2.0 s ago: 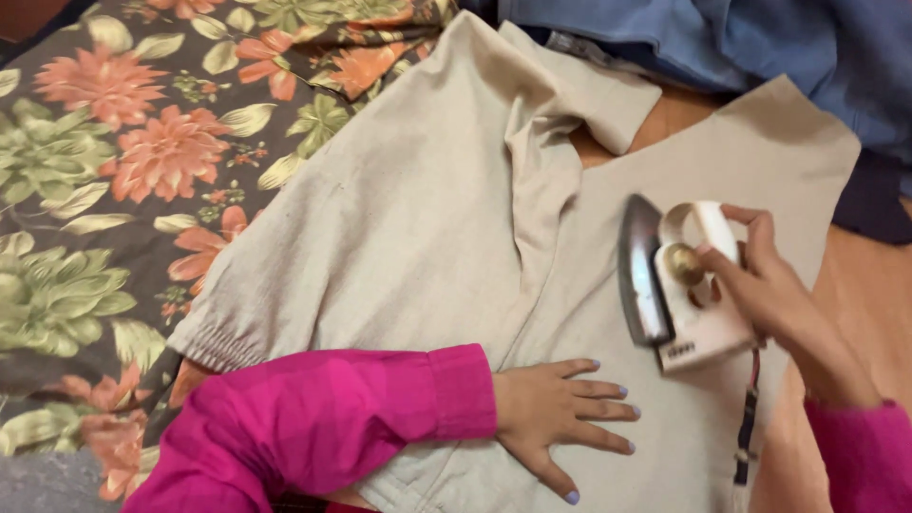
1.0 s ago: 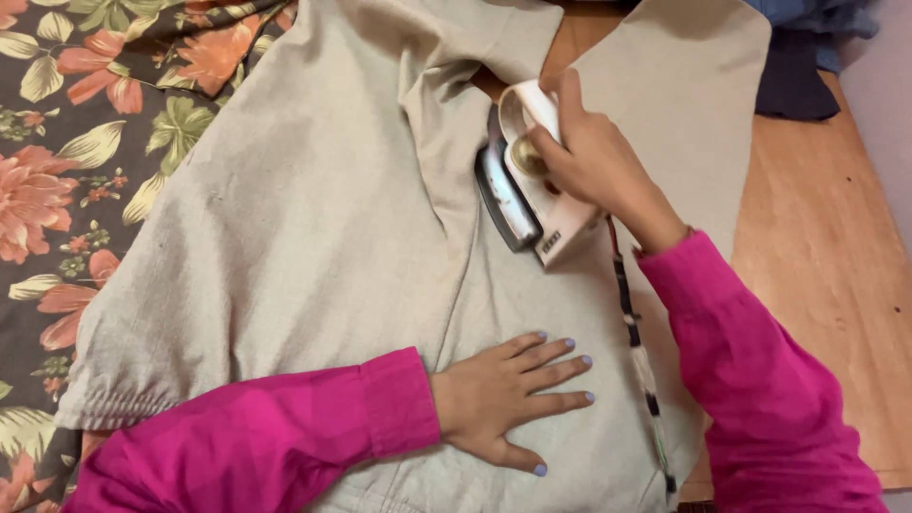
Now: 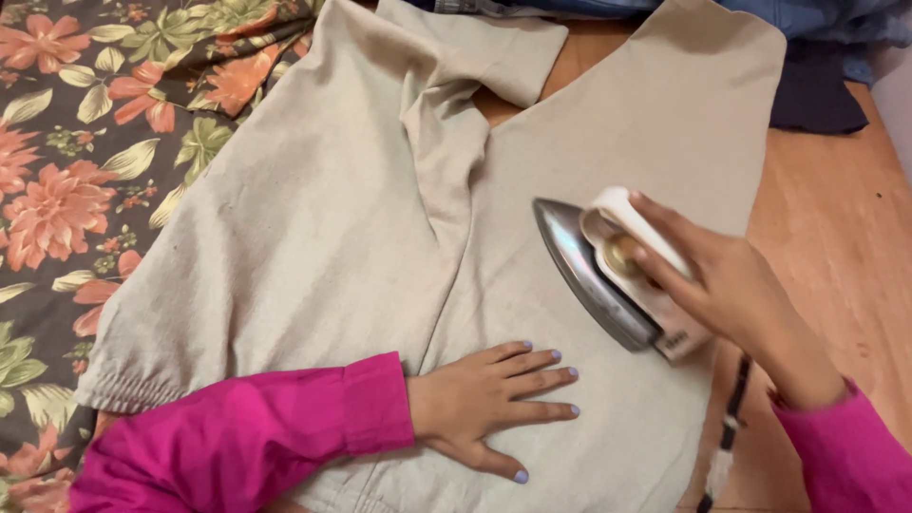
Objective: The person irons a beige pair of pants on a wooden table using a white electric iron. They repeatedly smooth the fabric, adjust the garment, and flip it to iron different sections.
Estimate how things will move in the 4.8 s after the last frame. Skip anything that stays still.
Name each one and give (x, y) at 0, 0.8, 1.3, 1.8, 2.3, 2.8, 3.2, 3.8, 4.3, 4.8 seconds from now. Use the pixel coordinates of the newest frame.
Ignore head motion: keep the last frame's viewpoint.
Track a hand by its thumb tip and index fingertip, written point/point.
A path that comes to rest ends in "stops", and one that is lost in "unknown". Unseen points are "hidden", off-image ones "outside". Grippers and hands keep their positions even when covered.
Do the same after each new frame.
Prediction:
white electric iron: (620, 274) (635, 248) (592, 168) (608, 156) (654, 218) (655, 141) (676, 217) (672, 195) (677, 153) (622, 159)
left hand: (526, 478)/(575, 411) (658, 440)/(694, 388) (664, 452)/(699, 403) (657, 449)/(682, 405) (658, 440)/(699, 395) (655, 451)/(688, 406) (649, 442)/(689, 400) (654, 450)/(694, 406) (652, 454)/(693, 409) (661, 456)/(686, 412)
right hand: (635, 253)/(632, 195) (659, 224)/(668, 195) (609, 133)/(616, 106) (624, 113)/(637, 92) (677, 181)/(691, 157) (674, 97)/(703, 68) (706, 184)/(733, 158) (696, 157)/(725, 133) (697, 108)/(731, 89) (643, 121)/(670, 96)

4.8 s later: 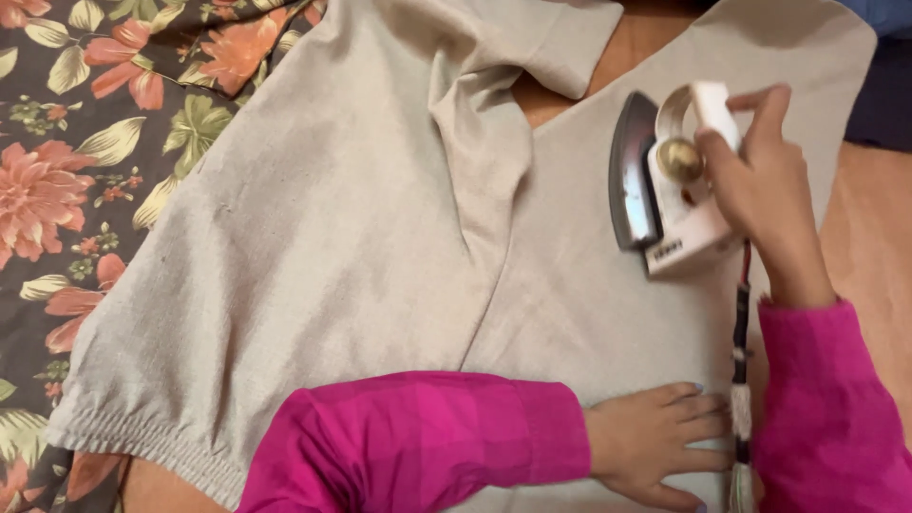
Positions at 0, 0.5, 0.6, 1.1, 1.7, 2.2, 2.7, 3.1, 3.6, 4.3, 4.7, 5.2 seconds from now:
white electric iron: (675, 177) (662, 164) (659, 195) (662, 146) (746, 162) (743, 221) (779, 165) (741, 255) (731, 122) (688, 94) (694, 134) (756, 253)
left hand: (693, 507)/(722, 459) outside/(716, 461) (688, 511)/(717, 462) (688, 504)/(706, 459) (681, 492)/(741, 460) (686, 499)/(738, 456) (684, 491)/(733, 446) (684, 496)/(731, 450) (666, 477)/(711, 445) (657, 416)/(679, 405) (665, 419)/(696, 407) (670, 308)/(679, 252)
right hand: (708, 137)/(740, 109) (689, 115)/(725, 86) (689, 153)/(726, 123) (690, 94)/(729, 69) (791, 120)/(830, 97) (783, 179)/(828, 153) (822, 114)/(873, 101) (785, 215)/(818, 190) (766, 63)/(810, 40) (723, 31)/(767, 7) (722, 83)/(757, 54) (794, 204)/(812, 185)

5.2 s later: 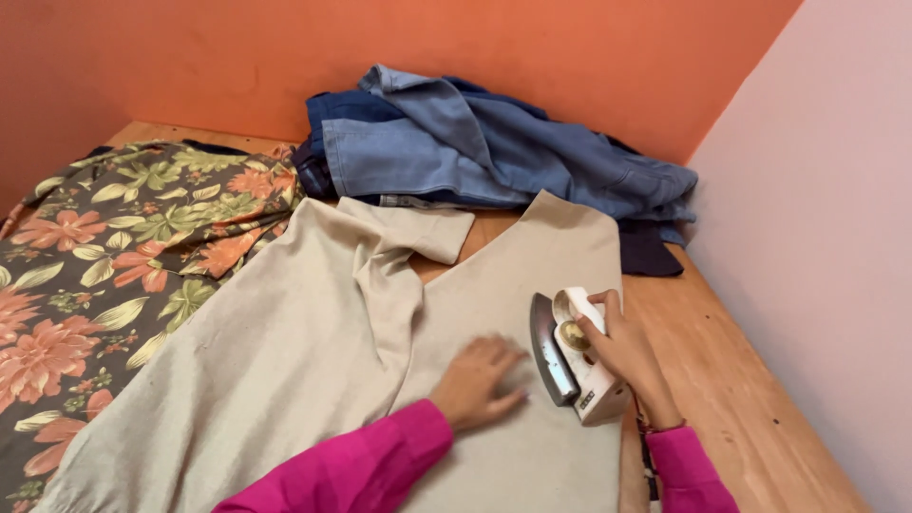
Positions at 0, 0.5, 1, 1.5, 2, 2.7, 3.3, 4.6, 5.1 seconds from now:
white electric iron: (576, 352) (563, 362) (534, 369) (534, 324) (521, 325) (505, 298) (539, 304) (571, 387) (576, 326)
beige pants: (399, 385) (378, 392) (326, 435) (334, 406) stops
left hand: (524, 396)/(523, 356) (481, 458)/(477, 389) (451, 494)/(444, 415) (450, 414)/(441, 353) (453, 413)/(440, 351) (454, 423)/(439, 353) (448, 414)/(435, 346) (449, 415)/(438, 353) (445, 417)/(436, 355)
right hand: (581, 315)/(592, 304) (568, 323)/(579, 306) (534, 331)/(547, 312) (538, 288)/(556, 270) (527, 291)/(541, 275) (505, 257)/(528, 243) (547, 263)/(569, 254) (582, 349)/(605, 335) (585, 281)/(611, 277)

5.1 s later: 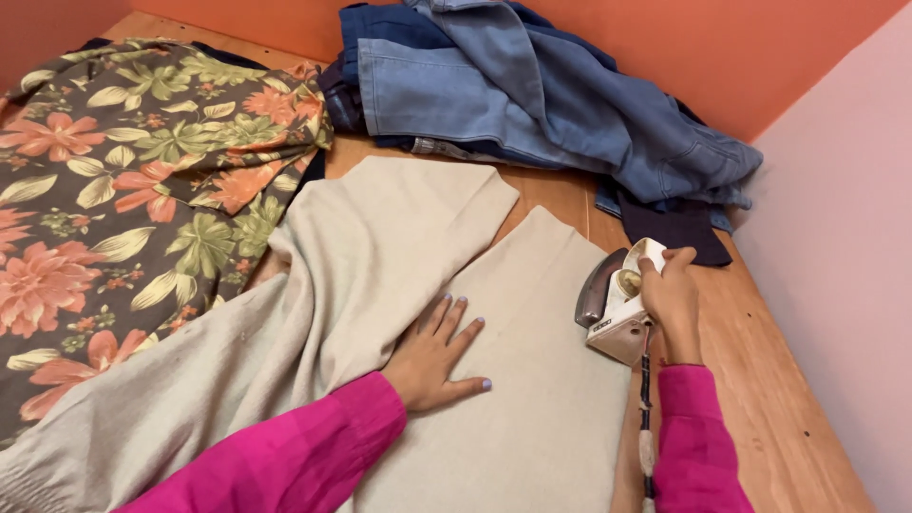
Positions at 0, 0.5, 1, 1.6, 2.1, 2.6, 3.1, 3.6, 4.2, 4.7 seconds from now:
white electric iron: (623, 301) (618, 365) (624, 343) (722, 351) (820, 384) (806, 375) (777, 363) (755, 373) (737, 383) (737, 383)
beige pants: (363, 359) (363, 359) (363, 359) (363, 359) (452, 342) (464, 353) (473, 368) (468, 350) (463, 344) (488, 333)
left hand: (486, 384)/(478, 317) (488, 385)/(481, 317) (487, 384)/(479, 317) (509, 461)/(527, 376) (639, 385)/(648, 322) (644, 332)/(636, 281) (445, 414)/(463, 350) (333, 413)/(330, 336) (335, 260)/(315, 241) (311, 122)/(301, 116)
right hand: (642, 256)/(670, 254) (643, 333)/(671, 321) (646, 306)/(670, 297) (766, 368)/(790, 349) (874, 432)/(896, 391) (795, 410)/(883, 396) (776, 401)/(852, 408) (738, 412)/(828, 427) (547, 338)/(546, 313) (541, 256)/(543, 264)

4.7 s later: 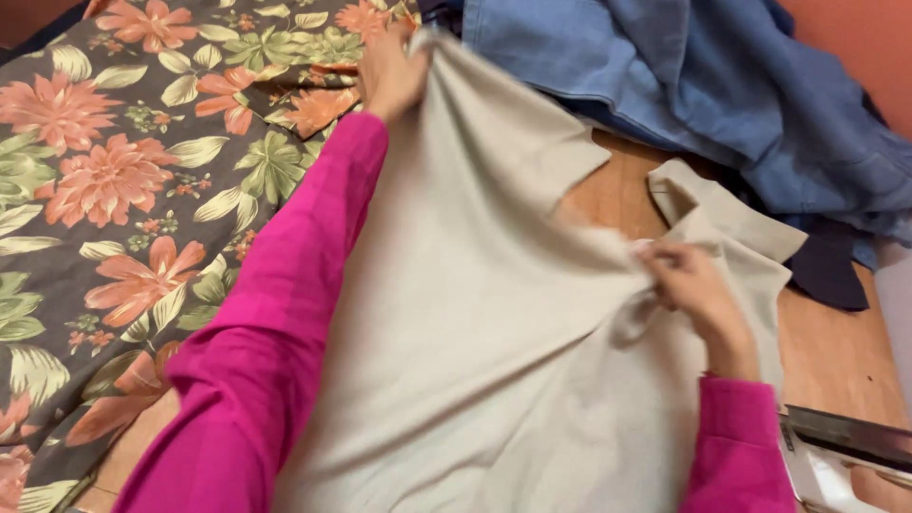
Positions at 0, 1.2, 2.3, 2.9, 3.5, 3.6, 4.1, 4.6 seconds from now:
white electric iron: (852, 463) (852, 463) (598, 350) (573, 360) (573, 360) (573, 360) (596, 343) (584, 345)
beige pants: (556, 321) (567, 356) (537, 364) (527, 352) (519, 350) (518, 355) (529, 358) (529, 358)
left hand: (424, 51)/(413, 43) (391, 347)/(384, 268) (317, 428)/(353, 420) (340, 343)/(378, 391) (369, 335)/(417, 333) (261, 432)/(339, 378) outside/(508, 512) outside
right hand: (640, 254)/(637, 262) outside/(816, 501) (634, 316)/(658, 284) (613, 332)/(643, 303) outside outside (626, 338)/(653, 289) (612, 342)/(647, 299)

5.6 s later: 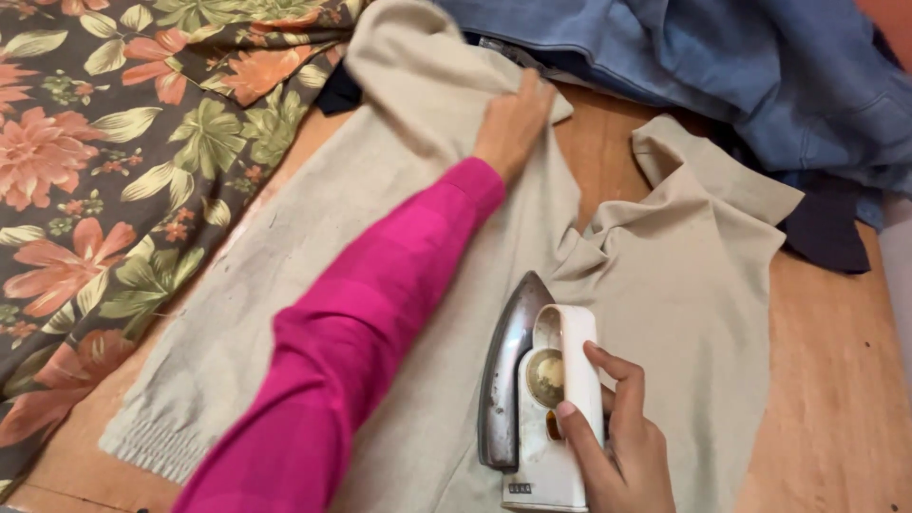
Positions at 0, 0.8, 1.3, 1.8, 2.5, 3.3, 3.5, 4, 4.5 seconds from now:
white electric iron: (542, 395) (537, 313) (476, 327) (454, 313) (394, 314) (402, 273) (406, 217) (337, 274) (301, 353)
beige pants: (513, 292) (508, 353) (474, 366) (445, 333) stops
left hand: (529, 111)/(535, 103) (330, 155)/(310, 141) (313, 131)/(290, 114) (319, 138)/(336, 134) (336, 149)/(351, 117) (262, 261)/(295, 195) (263, 255)/(289, 183) (259, 259)/(285, 169) (254, 223)/(279, 160)
right hand: (565, 398)/(592, 347) (563, 290)/(589, 240) (503, 309)/(525, 257) (485, 300)/(502, 238) (417, 288)/(435, 235) (425, 249)/(438, 195) (416, 178)/(432, 131) (355, 253)/(364, 199) (323, 339)/(323, 273)

